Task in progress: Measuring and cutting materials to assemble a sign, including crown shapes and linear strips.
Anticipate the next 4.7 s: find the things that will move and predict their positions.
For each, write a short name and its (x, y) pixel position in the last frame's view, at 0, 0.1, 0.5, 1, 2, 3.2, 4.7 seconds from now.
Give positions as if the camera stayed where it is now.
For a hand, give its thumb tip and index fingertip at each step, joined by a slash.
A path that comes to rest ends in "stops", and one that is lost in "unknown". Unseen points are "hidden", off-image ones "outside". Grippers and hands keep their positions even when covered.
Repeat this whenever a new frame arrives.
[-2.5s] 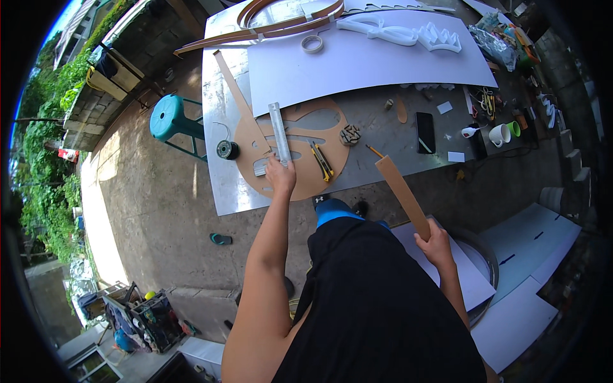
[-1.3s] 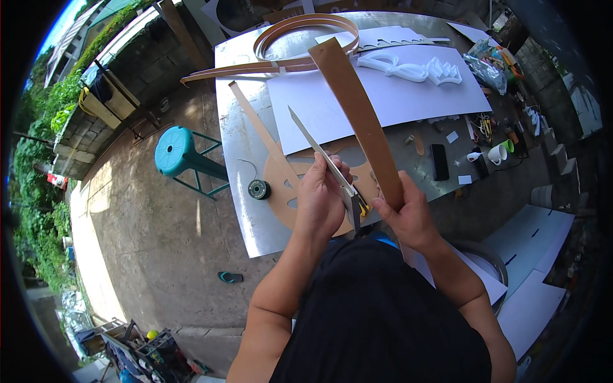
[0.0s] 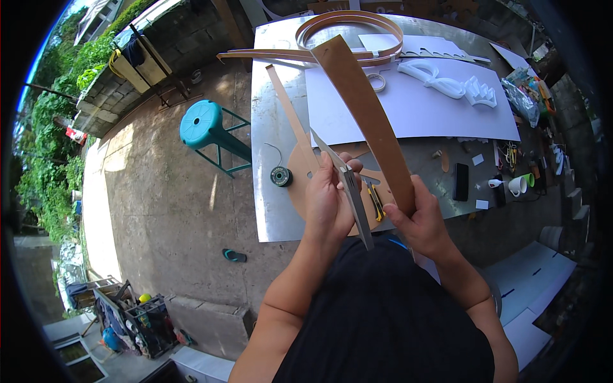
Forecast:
long brown strip: (383, 144) (382, 143) (382, 140) (379, 145) (358, 140) (347, 167) (381, 151)
metal try square: (343, 170) (342, 171) (338, 168) (297, 177) (276, 181) (272, 179) (267, 172)
left hand: (326, 153)/(337, 157) (328, 154)/(336, 156) (328, 154)/(333, 158) (283, 162)/(292, 166) (266, 169)/(276, 174) (286, 178)/(283, 171) (270, 170)/(272, 166)
right hand: (386, 206)/(394, 186) (386, 204)/(393, 185) (387, 202)/(394, 186) (382, 201)/(390, 186) (370, 200)/(375, 187) (361, 206)/(355, 176) (388, 186)/(380, 163)

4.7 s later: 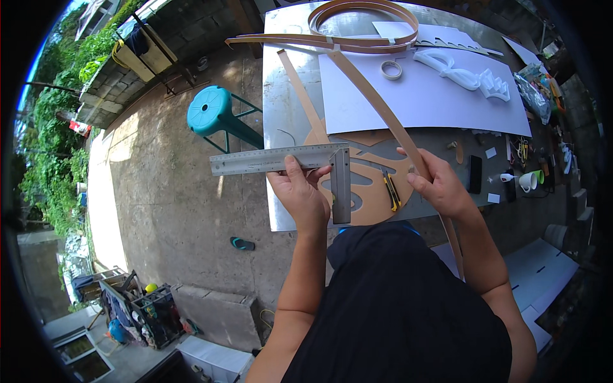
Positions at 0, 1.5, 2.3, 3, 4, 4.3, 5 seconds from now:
long brown strip: (404, 141) (383, 162) (382, 175) (388, 179) (424, 212) (444, 225) (469, 258)
metal try square: (285, 160) (300, 162) (319, 169) (326, 180) stops
left hand: (288, 157)/(290, 153) (305, 165)/(303, 162) (325, 181)/(314, 175) (368, 155)/(355, 124) (418, 169)/(417, 165) (452, 188)/(450, 193) (492, 265)/(492, 264)
right hand: (411, 178)/(402, 153) (404, 203)/(406, 177) (405, 216)/(410, 193) (403, 222)/(409, 199) (422, 243)/(431, 232) (433, 252)/(441, 244) (453, 263)/(451, 261)

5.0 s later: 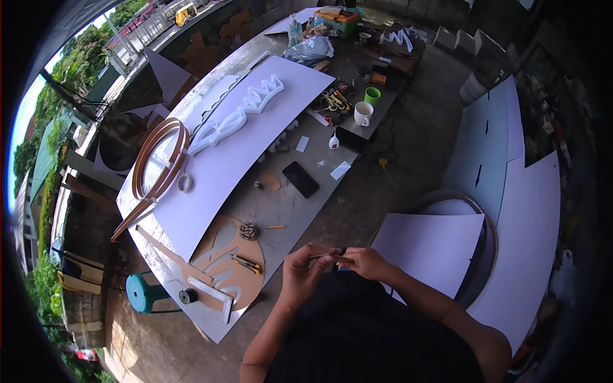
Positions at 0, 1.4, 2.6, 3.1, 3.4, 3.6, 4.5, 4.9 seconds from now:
long brown strip: (331, 258) (338, 243) (342, 228) (344, 203) (341, 186) (348, 178) (361, 149) (381, 125)
right hand: (341, 265)/(341, 263) (350, 255)/(349, 253) (351, 242)/(350, 239) (349, 223)/(350, 221) (363, 209)/(364, 207) (375, 200)/(375, 199) (392, 190)/(389, 185) (410, 162)/(405, 154)

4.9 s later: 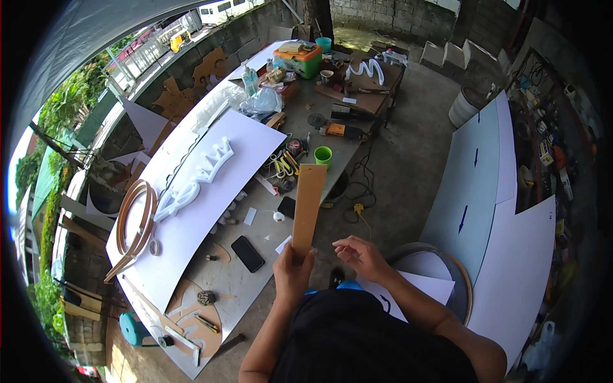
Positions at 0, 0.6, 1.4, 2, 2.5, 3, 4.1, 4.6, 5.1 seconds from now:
long brown strip: (306, 215) (334, 242) (331, 238) (335, 239) (334, 229) (278, 256) (228, 330) (214, 345) (204, 347)
left hand: (311, 254)/(300, 242) (334, 266)/(331, 243) (331, 252)/(332, 227) (335, 253)/(336, 224) (326, 248)/(322, 215) (265, 285)/(257, 252) (216, 343)/(209, 349) (210, 345)/(197, 344) (214, 333)/(202, 326)
right hand: (339, 256)/(336, 245) (342, 236)/(340, 232) (343, 229)/(346, 220) (347, 225)/(348, 218) (346, 211)/(345, 206) (292, 236)/(291, 232) (200, 264)/(204, 266) (187, 292)/(190, 294) (176, 299)/(180, 302)

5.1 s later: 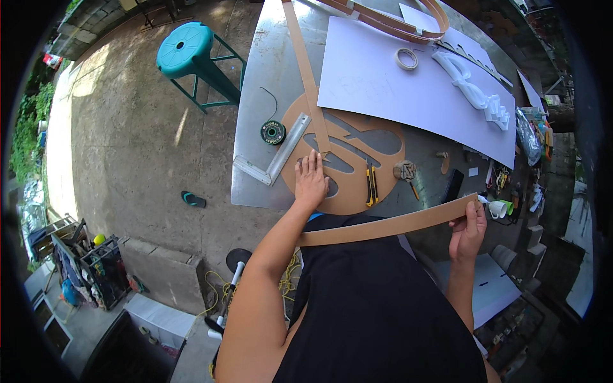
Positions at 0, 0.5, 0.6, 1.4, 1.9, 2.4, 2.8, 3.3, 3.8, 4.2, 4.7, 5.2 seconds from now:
long brown strip: (383, 228) (366, 220) (374, 213) (390, 204) (402, 214) (430, 210) (422, 212) (420, 211) (418, 211) stops
left hand: (326, 178)/(321, 156) (367, 199)/(364, 180) (384, 216)/(381, 187) (379, 228)/(372, 203) (395, 233)/(387, 221) (429, 221)/(429, 197) (419, 224)/(420, 200) (417, 223)/(418, 199) (417, 222)/(418, 202) (413, 222)/(416, 201) stops
right hand: (474, 202)/(468, 203) (460, 192)/(454, 193) (450, 185)/(444, 188) (424, 181)/(423, 172) (430, 189)/(429, 184) (444, 198)/(448, 196) (436, 199)/(437, 195) stops

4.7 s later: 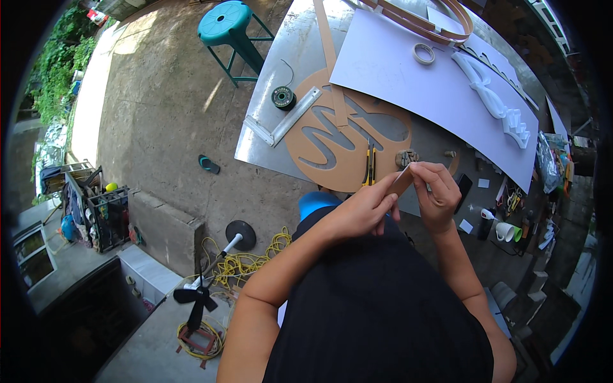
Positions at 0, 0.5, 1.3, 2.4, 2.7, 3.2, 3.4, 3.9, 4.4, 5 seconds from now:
long brown strip: (399, 184) (399, 184) (398, 184) (271, 183) (256, 148) (256, 130) stops
left hand: (394, 196)/(403, 176) (394, 196)/(402, 177) (394, 196)/(402, 177) (300, 180)/(298, 159) (289, 150)/(297, 142) (285, 132)/(292, 134) (284, 132)/(287, 131) (281, 130)/(282, 130) stops
right hand: (416, 173)/(415, 165) (415, 174)/(414, 165) (414, 174)/(414, 166) (358, 147)/(355, 135) (371, 168)/(369, 162) (374, 178)/(373, 174) (370, 176)/(370, 171) (369, 177)/(370, 173) (368, 179)/(369, 174) (367, 186)/(367, 181)

